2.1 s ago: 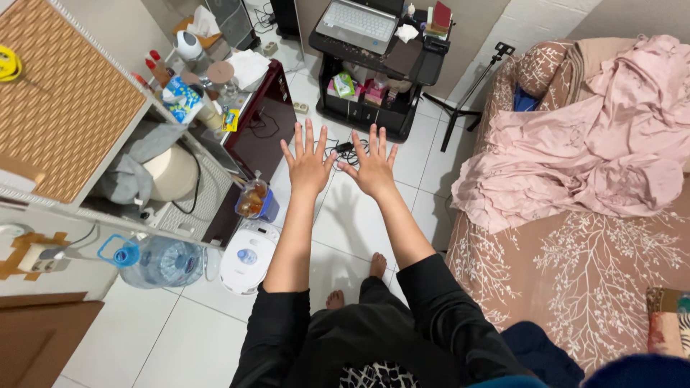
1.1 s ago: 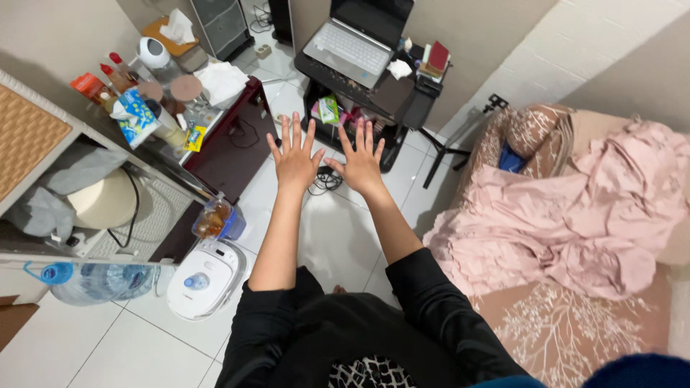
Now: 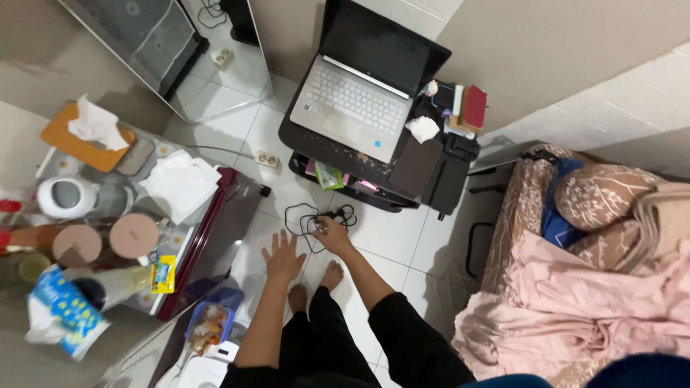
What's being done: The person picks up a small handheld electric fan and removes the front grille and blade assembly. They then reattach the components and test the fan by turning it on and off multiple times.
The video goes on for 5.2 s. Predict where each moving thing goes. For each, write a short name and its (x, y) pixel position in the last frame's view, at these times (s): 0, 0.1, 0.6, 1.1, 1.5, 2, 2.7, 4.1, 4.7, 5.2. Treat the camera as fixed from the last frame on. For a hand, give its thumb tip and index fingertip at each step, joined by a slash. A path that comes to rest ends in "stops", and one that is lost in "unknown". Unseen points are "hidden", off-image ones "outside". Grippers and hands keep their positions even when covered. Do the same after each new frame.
navy handheld fan: hidden hidden hidden hidden (294, 202) (280, 223) (293, 219) (408, 191) (443, 137) (494, 113)
round navy front fan grille: hidden hidden hidden hidden hidden hidden hidden hidden (436, 113) (484, 74)
left hand: (308, 252)/(295, 229) (307, 249)/(295, 227) (306, 236)/(305, 224) (297, 185)/(298, 175) (273, 142)/(289, 142) (283, 174)/(295, 183) (284, 181)/(303, 177) (374, 159)/(405, 145) (416, 143)/(460, 142) (435, 121)/(417, 110)
right hand: (308, 231)/(315, 212) (312, 218)/(316, 199) (313, 188)/(313, 177) (308, 201)/(309, 187) (305, 227)/(309, 222) (306, 234)/(291, 227) (314, 163)/(318, 161) (423, 167)/(418, 148) (441, 147)/(430, 118) (492, 124)/(475, 100)

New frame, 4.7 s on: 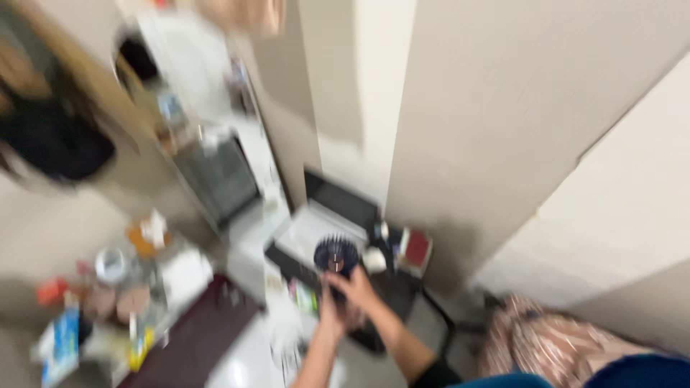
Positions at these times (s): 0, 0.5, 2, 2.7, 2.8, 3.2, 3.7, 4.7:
navy handheld fan: (337, 272) (343, 267) (319, 251) (305, 250) (300, 269) (286, 267) (305, 264) (299, 263)
round navy front fan grille: (336, 255) (340, 244) (310, 225) (295, 227) (290, 245) (274, 243) (293, 241) (288, 242)
left hand: (321, 271)/(356, 278) (304, 264)/(309, 254) outside/(627, 377) outside outside (459, 359)/(494, 342) (283, 245)/(277, 241) (273, 253)/(277, 239)
right hand: (326, 278)/(330, 258) (333, 273)/(338, 256) (326, 234)/(314, 242) (307, 245)/(298, 243) (295, 264)/(291, 248) (280, 277)/(279, 255) (300, 260)/(302, 247) (305, 270)/(301, 242)

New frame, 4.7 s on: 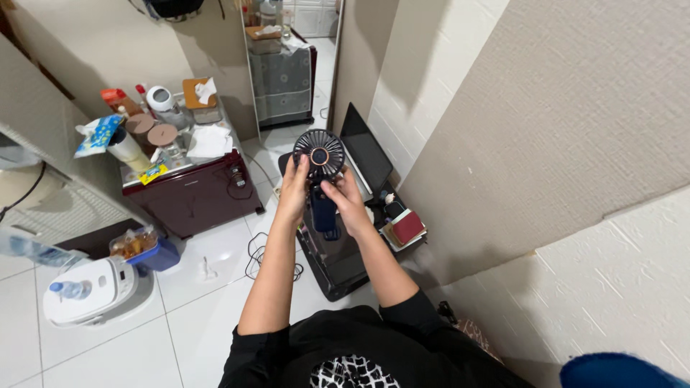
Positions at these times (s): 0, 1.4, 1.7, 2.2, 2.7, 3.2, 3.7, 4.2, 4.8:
navy handheld fan: (321, 178) (304, 175) (326, 165) (287, 163) (293, 164) (312, 194) (319, 198) (324, 181) (316, 192)
round navy front fan grille: (319, 155) (294, 157) hidden hidden hidden (324, 176) (332, 183) (333, 169) (327, 190)
left hand: (303, 158)/(310, 149) (275, 168)/(282, 156) (319, 183)/(295, 150) (303, 182)/(256, 150) (300, 187)/(264, 152) (306, 211)/(312, 160) (289, 184)/(331, 184) (309, 189)/(311, 152) (310, 214)/(317, 160)
right hand: (325, 185)/(330, 161) (320, 202)/(314, 190) (349, 185)/(332, 203) (341, 186)/(341, 162) (306, 195)/(321, 173) (322, 188)/(331, 143) (299, 212)/(337, 141) (320, 206)/(338, 140) (303, 230)/(320, 159)

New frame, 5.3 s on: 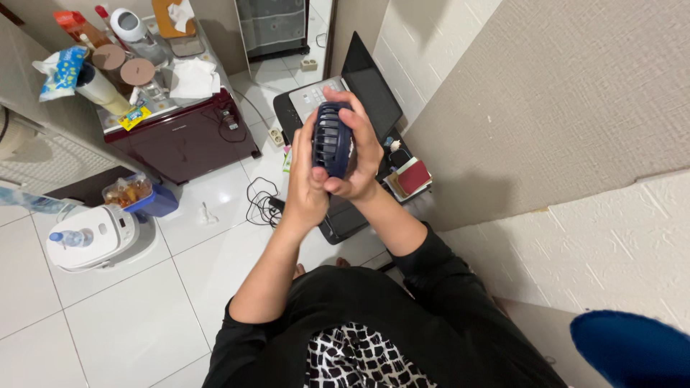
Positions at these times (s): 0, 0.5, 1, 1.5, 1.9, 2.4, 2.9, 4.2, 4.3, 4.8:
navy handheld fan: (332, 145) (342, 150) (335, 179) (329, 189) (331, 137) (300, 158) (307, 177) (317, 126) (322, 122) (320, 133)
round navy front fan grille: (345, 142) (364, 146) (350, 155) (341, 163) (343, 120) (302, 123) (310, 145) (324, 105) (328, 103) (324, 111)
left hand: (315, 174)/(316, 113) (338, 191)/(315, 116) (302, 146)/(350, 148) (292, 138)/(349, 159) (297, 134)/(310, 82) (254, 106)/(302, 101) (276, 125)/(310, 128) (277, 98)/(304, 71) (284, 92)/(309, 58) (280, 99)/(311, 68)
right hand: (320, 187)/(341, 110) (354, 181)/(366, 112) (316, 193)/(367, 106) (323, 200)/(341, 134) (305, 150)/(357, 68) (269, 160)/(297, 82) (286, 175)/(301, 114) (305, 145)/(328, 56) (294, 137)/(340, 51) (293, 155)/(317, 61)

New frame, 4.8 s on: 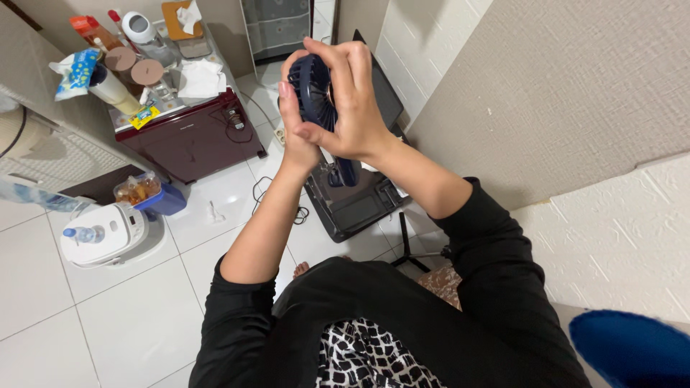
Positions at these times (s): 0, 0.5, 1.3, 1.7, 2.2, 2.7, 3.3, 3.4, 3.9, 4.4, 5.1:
navy handheld fan: (320, 113) (314, 104) (319, 89) (314, 84) (299, 78) (325, 124) (320, 119) (320, 118) (321, 103) (307, 122) (300, 132)
round navy front fan grille: (325, 92) (319, 84) (326, 70) (326, 74) (310, 66) (342, 93) (330, 86) (331, 93) (336, 83) (327, 115) (369, 120)
left hand: (281, 80)/(312, 52) (285, 93)/(301, 55) (297, 76)/(304, 40) (325, 105)/(291, 68) (289, 103)/(304, 73) (293, 82)/(338, 144) (278, 92)/(348, 118) (293, 96)/(343, 126) (319, 103)/(323, 89) (279, 95)/(329, 119) (253, 110)/(331, 132)
right hand: (294, 131)/(316, 41) (295, 105)/(316, 41) (330, 73)/(327, 41) (343, 66)/(327, 54) (298, 77)/(308, 41) (318, 129)/(318, 52) (301, 116)/(329, 42) (303, 124)/(329, 49) (323, 127)/(338, 45) (319, 146)/(320, 90) (379, 96)/(365, 95)

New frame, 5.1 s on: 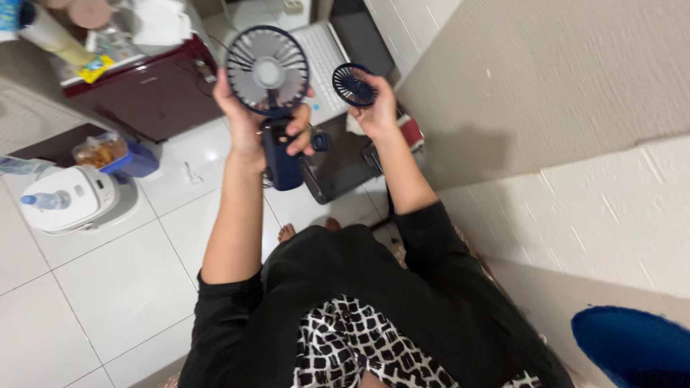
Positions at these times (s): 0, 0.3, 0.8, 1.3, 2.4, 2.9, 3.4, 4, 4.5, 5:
navy handheld fan: (273, 102) (284, 112) (289, 116) (276, 103) (291, 106) (271, 78) (258, 70) (276, 94) (252, 88) (243, 87)
round navy front fan grille: (355, 85) (360, 132) hidden hidden hidden (329, 168) (329, 168) (329, 168) hidden hidden
left hand: (211, 74)/(309, 102) (229, 86)/(317, 111) (236, 84)/(323, 111) (211, 78)/(309, 98) (222, 74)/(338, 70) (193, 47)/(320, 49) (173, 36)/(299, 34) (190, 60)/(323, 45) (164, 57)/(296, 42) (160, 66)/(288, 47)
right hand: (367, 56)/(351, 54) (345, 119)/(344, 119) (325, 95)/(347, 86) (276, 104)/(291, 60) (306, 135)/(314, 122) (336, 155)/(311, 116) (255, 178)/(267, 111) (267, 226)/(288, 142) (286, 179)/(292, 115) (262, 205)/(262, 140)

